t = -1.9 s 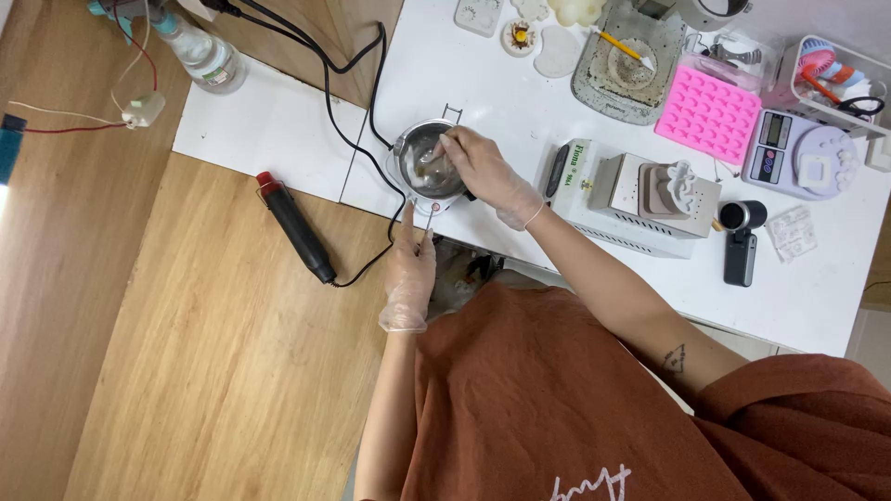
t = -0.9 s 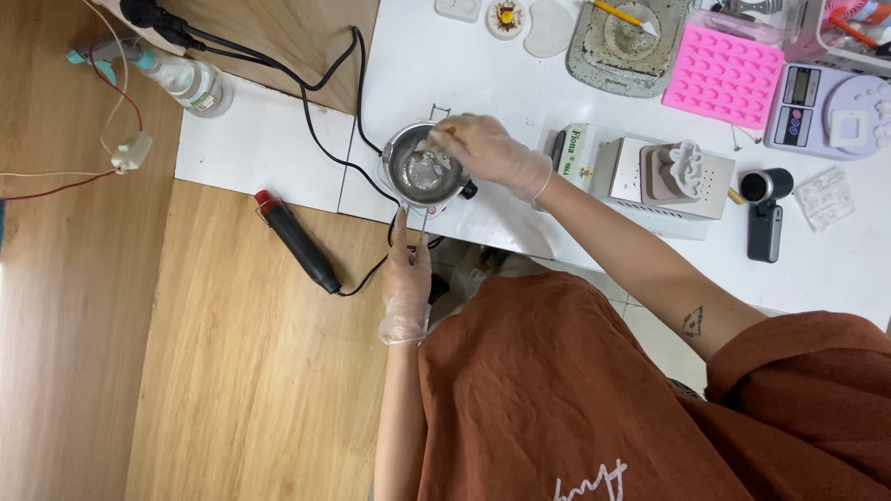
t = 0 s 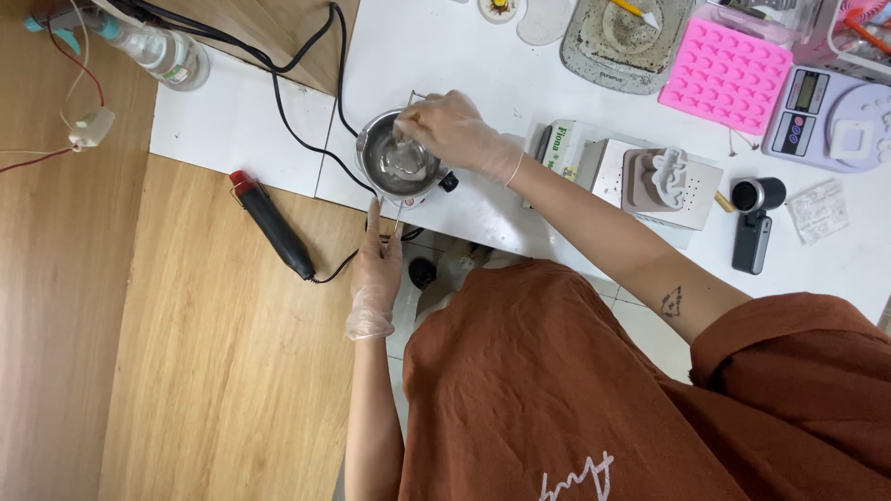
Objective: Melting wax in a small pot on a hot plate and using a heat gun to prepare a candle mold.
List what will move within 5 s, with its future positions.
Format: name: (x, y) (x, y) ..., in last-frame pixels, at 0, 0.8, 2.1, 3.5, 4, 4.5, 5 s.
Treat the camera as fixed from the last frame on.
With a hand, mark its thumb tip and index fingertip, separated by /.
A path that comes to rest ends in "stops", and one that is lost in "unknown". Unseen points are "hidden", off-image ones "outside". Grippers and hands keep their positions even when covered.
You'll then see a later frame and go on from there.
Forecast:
black heat gun with red nozzle: (273, 225) (273, 225) (273, 225) (262, 218) (222, 225) (255, 255) (380, 183)
left hand: (400, 236)/(373, 199) (401, 234)/(373, 200) (404, 235)/(376, 199) (293, 247)/(266, 245) (177, 273)/(164, 239) (189, 290)/(116, 305) (326, 266)/(295, 257)
right hand: (396, 122)/(403, 137) (467, 200)/(454, 201) (458, 175)/(440, 191) (453, 249)/(468, 238) (354, 298)/(357, 258) (302, 255)/(251, 216) (366, 240)/(345, 151)

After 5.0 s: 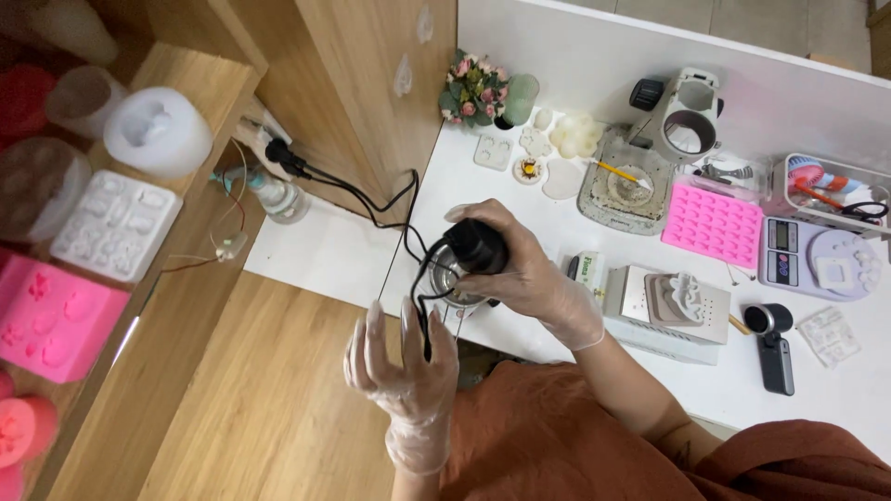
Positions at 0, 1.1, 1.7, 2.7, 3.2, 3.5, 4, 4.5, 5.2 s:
black heat gun with red nozzle: (473, 250) (509, 210) (512, 216) (484, 198) (456, 215) (449, 209) (426, 204) stops
left hand: (424, 315)/(404, 304) (500, 353)/(466, 316) (483, 303)/(431, 265) (363, 261)/(380, 207) (369, 269)/(373, 240) (391, 288)/(372, 247) (426, 313)/(386, 267) (419, 311)/(383, 268) (417, 308)/(381, 266)
right hand: (459, 293)/(463, 220) (483, 187)/(501, 168) (491, 206)/(500, 190) (468, 194)/(484, 177) (449, 213)/(461, 199) (443, 209)/(451, 192) (415, 208)/(421, 193) (415, 213)/(421, 199) (409, 201)/(415, 188)

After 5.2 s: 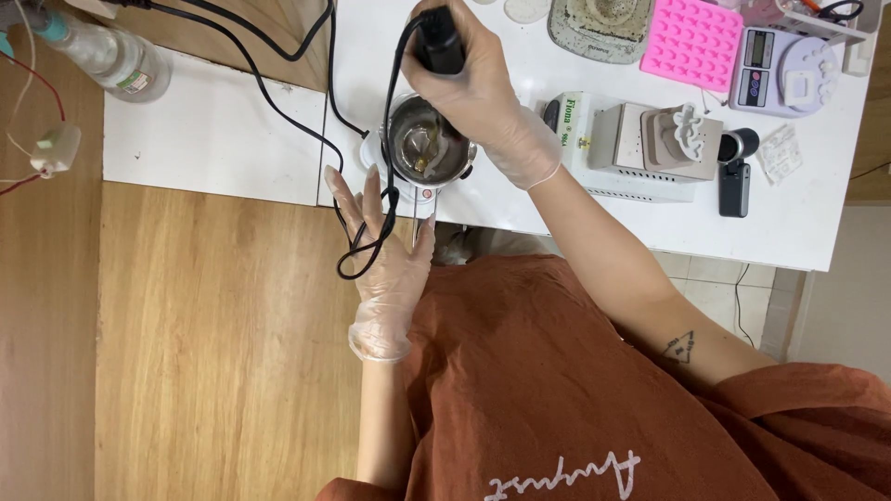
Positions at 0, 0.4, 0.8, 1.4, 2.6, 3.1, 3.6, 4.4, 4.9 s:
black heat gun with red nozzle: (441, 58) (451, 53) (479, 77) (482, 103) (511, 85) (515, 91) (524, 80) (507, 90) (503, 84)
left hand: (430, 219)/(371, 169) (428, 217)/(372, 167) (436, 220)/(388, 168) (438, 221)/(391, 169) (462, 216)/(420, 164) (463, 238)/(433, 200) (465, 232)/(436, 195) (439, 229)/(430, 196) (437, 222)/(427, 194)
right hand: (401, 59)/(413, 35) (413, 54)/(428, 32) (445, 54)/(469, 36) (459, 73)/(488, 58) (534, 42)/(546, 49) (548, 45)/(563, 48) (552, 37)/(567, 41) (531, 43)/(547, 42) (515, 47)/(533, 42)

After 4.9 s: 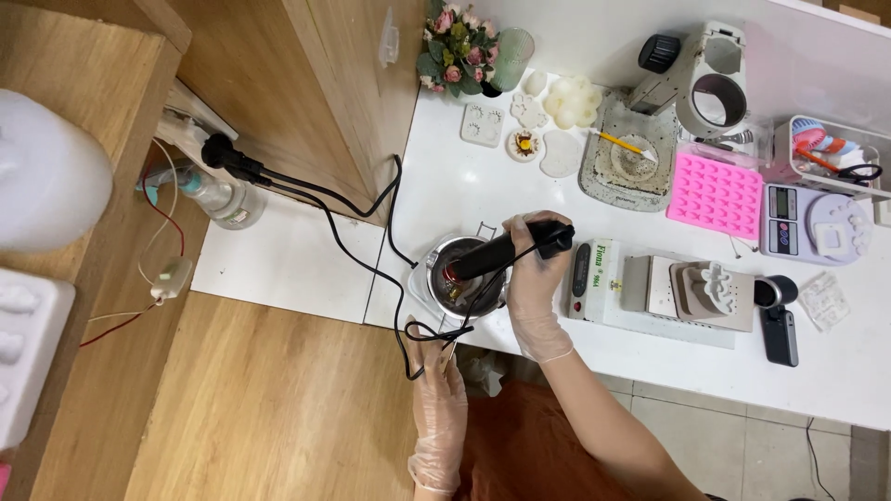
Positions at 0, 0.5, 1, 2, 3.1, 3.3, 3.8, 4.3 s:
black heat gun with red nozzle: (507, 249) (508, 249) (511, 225) (490, 245) (535, 240) (543, 235) (529, 241) (523, 249)
left hand: (449, 360)/(440, 335) (459, 357)/(430, 332) (436, 357)/(398, 338) (428, 350)/(389, 324) (473, 335)/(429, 305) (491, 337)/(445, 312) (494, 373)/(463, 358) (493, 340)/(456, 308)
right hand: (516, 223)/(531, 220) (517, 218)/(531, 214) (481, 209)/(498, 198) (470, 222)/(484, 213) (510, 225)/(524, 210) (520, 214)/(534, 199) (529, 207)/(541, 194) (509, 214)/(515, 206)

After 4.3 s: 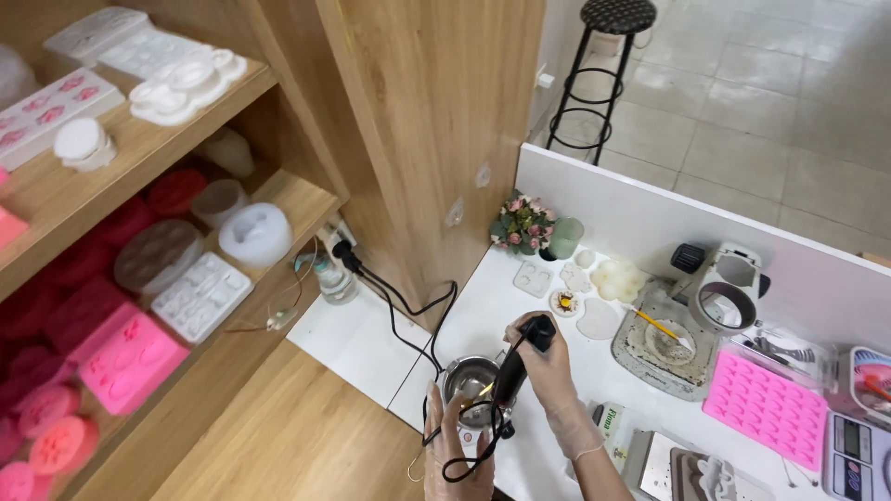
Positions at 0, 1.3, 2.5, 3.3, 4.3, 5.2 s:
black heat gun with red nozzle: (519, 362) (480, 360) (514, 339) (471, 360) (374, 400) (369, 395)
small gold spoon: (484, 391) (484, 391) (484, 391) (484, 391) (484, 391) (475, 364)
left hand: (483, 434)/(458, 392) (457, 435)/(431, 396) (455, 410)/(430, 373) (475, 399)/(431, 356) (377, 405)/(384, 382) (367, 393)/(376, 384)
right hand: (513, 332)/(519, 328) (459, 358)/(465, 343) (498, 314)/(515, 306) (457, 332)/(473, 322) (517, 358)/(534, 354) (504, 350)/(506, 353)

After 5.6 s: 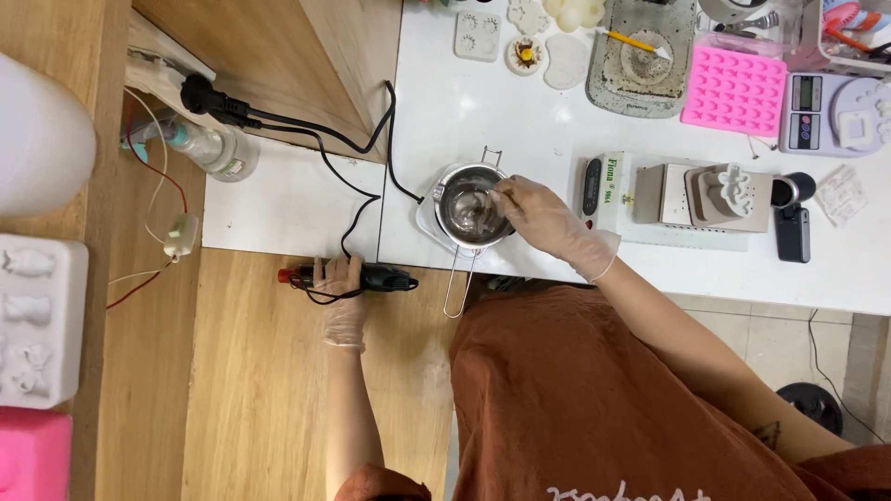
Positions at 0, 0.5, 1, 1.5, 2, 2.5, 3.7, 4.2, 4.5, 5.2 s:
black heat gun with red nozzle: (348, 278) (352, 279) (357, 289) (351, 294) (329, 285) (351, 297) (501, 323) (485, 308) (480, 295) (461, 279)
small gold spoon: (490, 203) (505, 193) (519, 202) (516, 212) (533, 218) stops
left hand: (354, 273)/(358, 261) (367, 297)/(345, 261) (399, 316)/(382, 337) (409, 283)/(388, 299) (380, 285)/(376, 291) (357, 359)/(378, 351) (516, 311)/(437, 326) (484, 296)/(418, 315) (486, 275)/(392, 303) (506, 260)/(456, 257)
right hand: (494, 196)/(495, 193) (516, 182)/(514, 182) (523, 183)/(521, 182) (538, 197)/(538, 201) (547, 253)/(535, 237) (534, 275)/(518, 254) (499, 323)/(491, 283) (483, 321)/(475, 278) (475, 304)/(466, 265) (466, 273)/(454, 237)

